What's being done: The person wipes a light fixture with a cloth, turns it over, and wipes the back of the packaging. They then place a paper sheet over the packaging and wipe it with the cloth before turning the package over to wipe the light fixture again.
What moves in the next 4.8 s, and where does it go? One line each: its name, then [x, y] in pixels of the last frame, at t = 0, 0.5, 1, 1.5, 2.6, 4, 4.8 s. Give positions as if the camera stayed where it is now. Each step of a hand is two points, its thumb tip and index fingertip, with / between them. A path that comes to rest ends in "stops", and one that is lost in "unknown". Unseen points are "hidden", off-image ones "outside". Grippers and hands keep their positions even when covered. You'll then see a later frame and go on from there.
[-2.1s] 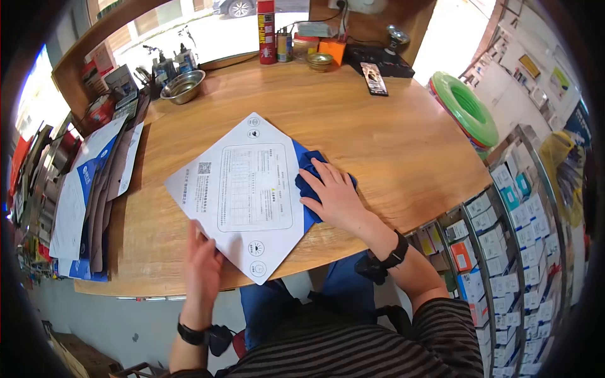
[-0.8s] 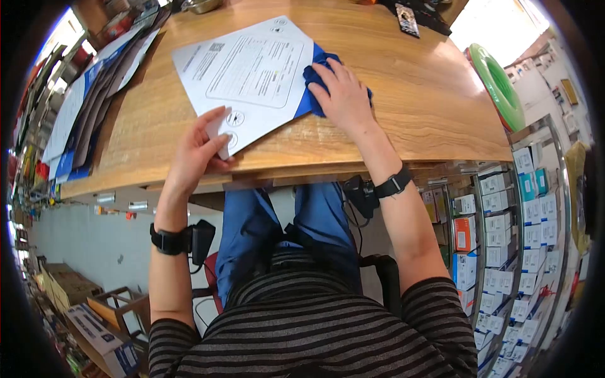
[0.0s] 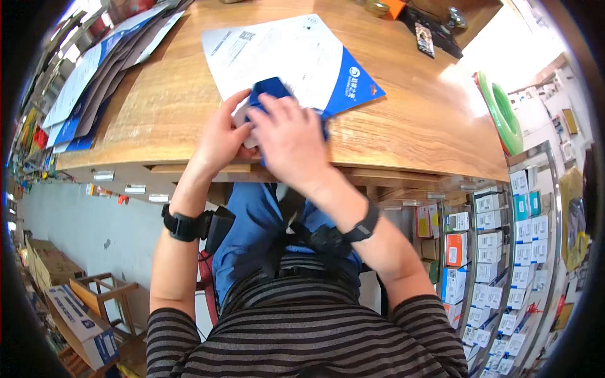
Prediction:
white and blue cardboard light fixture package: [282, 70] [292, 64] [298, 65] [300, 67] [284, 58] [257, 71] [259, 73]
blue cloth: [280, 109] [383, 100] [328, 108] [315, 115] [296, 123] [374, 114] [327, 121]
left hand: [254, 125]/[248, 93] [255, 125]/[247, 88] [251, 128]/[242, 88] [250, 129]/[242, 92] [251, 123]/[252, 96] [269, 150]/[278, 146] [254, 134]/[269, 145]
right hand: [268, 128]/[266, 111] [363, 99]/[371, 88] [314, 127]/[318, 110] [299, 140]/[300, 120] [285, 134]/[286, 121] [376, 99]/[378, 92] [324, 128]/[322, 111]

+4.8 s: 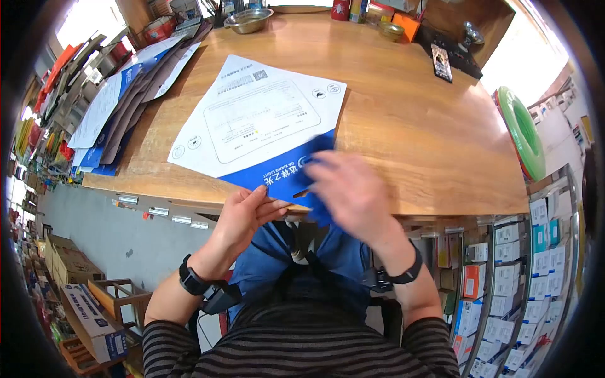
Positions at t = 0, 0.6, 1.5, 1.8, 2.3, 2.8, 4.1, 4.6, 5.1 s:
white and blue cardboard light fixture package: [262, 126] [275, 131] [299, 130] [297, 131] [284, 119] [308, 91] [310, 109] [308, 114] [306, 114]
blue cloth: [323, 178] [318, 153] [316, 152] [383, 119] [389, 141] [308, 94] [374, 93] [381, 96] [370, 90]
left hand: [260, 184]/[275, 193] [263, 192]/[274, 203] [271, 193]/[277, 189] [260, 192]/[266, 185] [227, 135]/[228, 120] [259, 79]/[264, 80] [260, 94]/[262, 85] stops
right hand: [321, 185]/[319, 169] [313, 166]/[308, 152] [315, 178]/[306, 160] [379, 128]/[371, 119] [374, 149]/[370, 134] [314, 103]/[304, 93] [367, 87]/[361, 79] [377, 86]/[371, 78] [362, 88]/[356, 79]

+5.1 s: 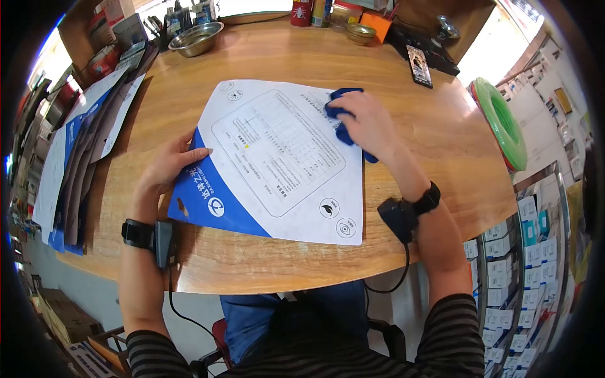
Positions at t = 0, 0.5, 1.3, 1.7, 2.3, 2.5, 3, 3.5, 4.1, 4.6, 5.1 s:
white and blue cardboard light fixture package: [274, 161] [276, 159] [276, 159] [262, 158] [263, 156] [259, 150] [259, 155] [262, 161] [263, 169] [261, 161] [263, 161]
blue cloth: [349, 121] [337, 133] [347, 130] [379, 136] [312, 223] [343, 162] [327, 165] [313, 198] [302, 208] [332, 151] [342, 137]
left hand: [210, 150]/[212, 132] [209, 151]/[212, 131] [211, 150]/[214, 132] [198, 149]/[200, 128] [198, 148]/[198, 125] [197, 145]/[195, 121] stops
right hand: [339, 120]/[331, 109] [327, 128]/[315, 119] [339, 126]/[328, 113] [378, 121]/[375, 109] [320, 223]/[303, 230] [343, 166]/[326, 163] [327, 167]/[307, 166] [319, 197]/[300, 199] [314, 215]/[295, 222] [323, 149]/[311, 137] [338, 125]/[330, 115]

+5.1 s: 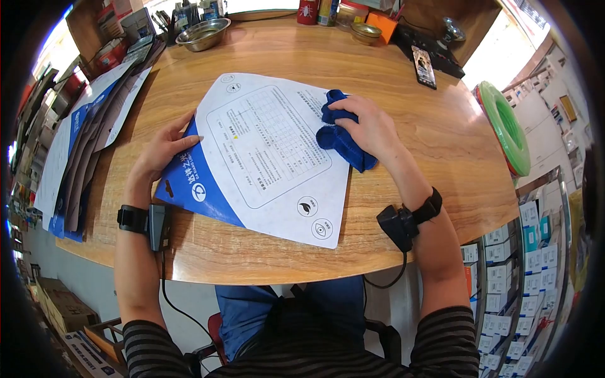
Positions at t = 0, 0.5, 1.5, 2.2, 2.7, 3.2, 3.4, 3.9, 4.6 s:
white and blue cardboard light fixture package: [265, 154] [265, 163] [282, 130] [282, 130] [283, 122] [285, 133] [280, 132] stops
blue cloth: [343, 132] [300, 188] [303, 157] [283, 217] [292, 226] [362, 143] [342, 158] [364, 129] [359, 134]
left hand: [199, 139]/[199, 113] [200, 140]/[203, 113] [198, 122]/[196, 108] [205, 133]/[199, 107] [288, 172]/[300, 155] [294, 206]/[313, 162] [291, 206]/[307, 162] [292, 211]/[308, 164] [290, 214]/[310, 167]
right hand: [340, 121]/[333, 110] [306, 194]/[288, 196] [313, 162]/[294, 161] [298, 224]/[282, 230] [306, 219]/[285, 232] [356, 143]/[344, 134] [337, 150]/[324, 140] [361, 116]/[355, 106] [350, 123]/[345, 110]

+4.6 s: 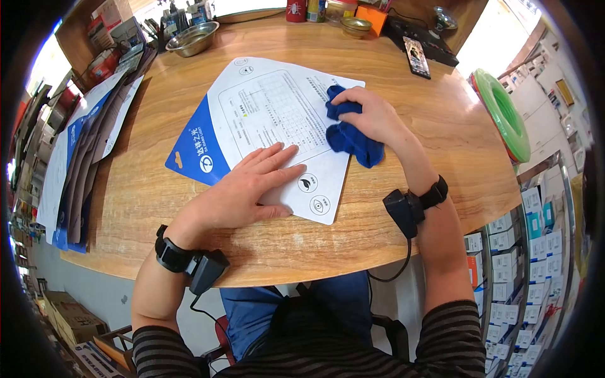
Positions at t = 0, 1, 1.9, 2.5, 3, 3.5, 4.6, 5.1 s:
white and blue cardboard light fixture package: [268, 132] [261, 111] [253, 102] [268, 93] [265, 96] [261, 97] [271, 110] [265, 112]
blue cloth: [353, 129] [361, 166] [342, 147] [319, 149] [349, 122] [328, 133] [277, 160] [324, 131]
left hand: [286, 214]/[303, 165] [258, 187]/[266, 146] [281, 206]/[294, 158] [288, 207]/[296, 165] [289, 206]/[299, 161] [300, 210]/[301, 161] [303, 259]/[316, 211] [302, 257]/[317, 212]
right hand: [343, 118]/[337, 105] [348, 151]/[339, 134] [333, 130]/[328, 117] [311, 136]/[305, 121] [344, 105]/[340, 94] [323, 117]/[318, 106] [289, 167]/[271, 164] [320, 126]/[308, 118]

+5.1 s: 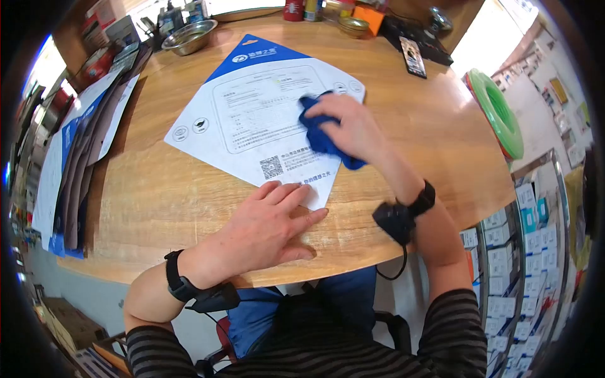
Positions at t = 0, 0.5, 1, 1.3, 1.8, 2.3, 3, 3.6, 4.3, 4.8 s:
white and blue cardboard light fixture package: [271, 112] [260, 114] [252, 109] [253, 109] [250, 109] [256, 113] [252, 116] [238, 124] [270, 140] [281, 136]
blue cloth: [328, 130] [353, 118] [310, 167] [362, 122] [303, 163] [344, 119] [339, 107] [280, 149] [319, 143] [287, 112]
left hand: [310, 256]/[324, 211] [305, 256]/[317, 212] [304, 259]/[319, 213] [305, 259]/[319, 213] [305, 258]/[319, 213] [305, 259]/[320, 214] [304, 254]/[317, 211] [232, 147]/[236, 119] [208, 118]/[215, 118] [219, 124]/[244, 124]
right hand: [323, 126]/[312, 117] [344, 106]/[340, 96] [316, 165]/[293, 157] [358, 112]/[352, 98] [307, 158]/[288, 147] [337, 112]/[330, 98] [327, 92]/[322, 82] [284, 157]/[261, 149] [320, 156]/[305, 127] [290, 132]/[281, 111]

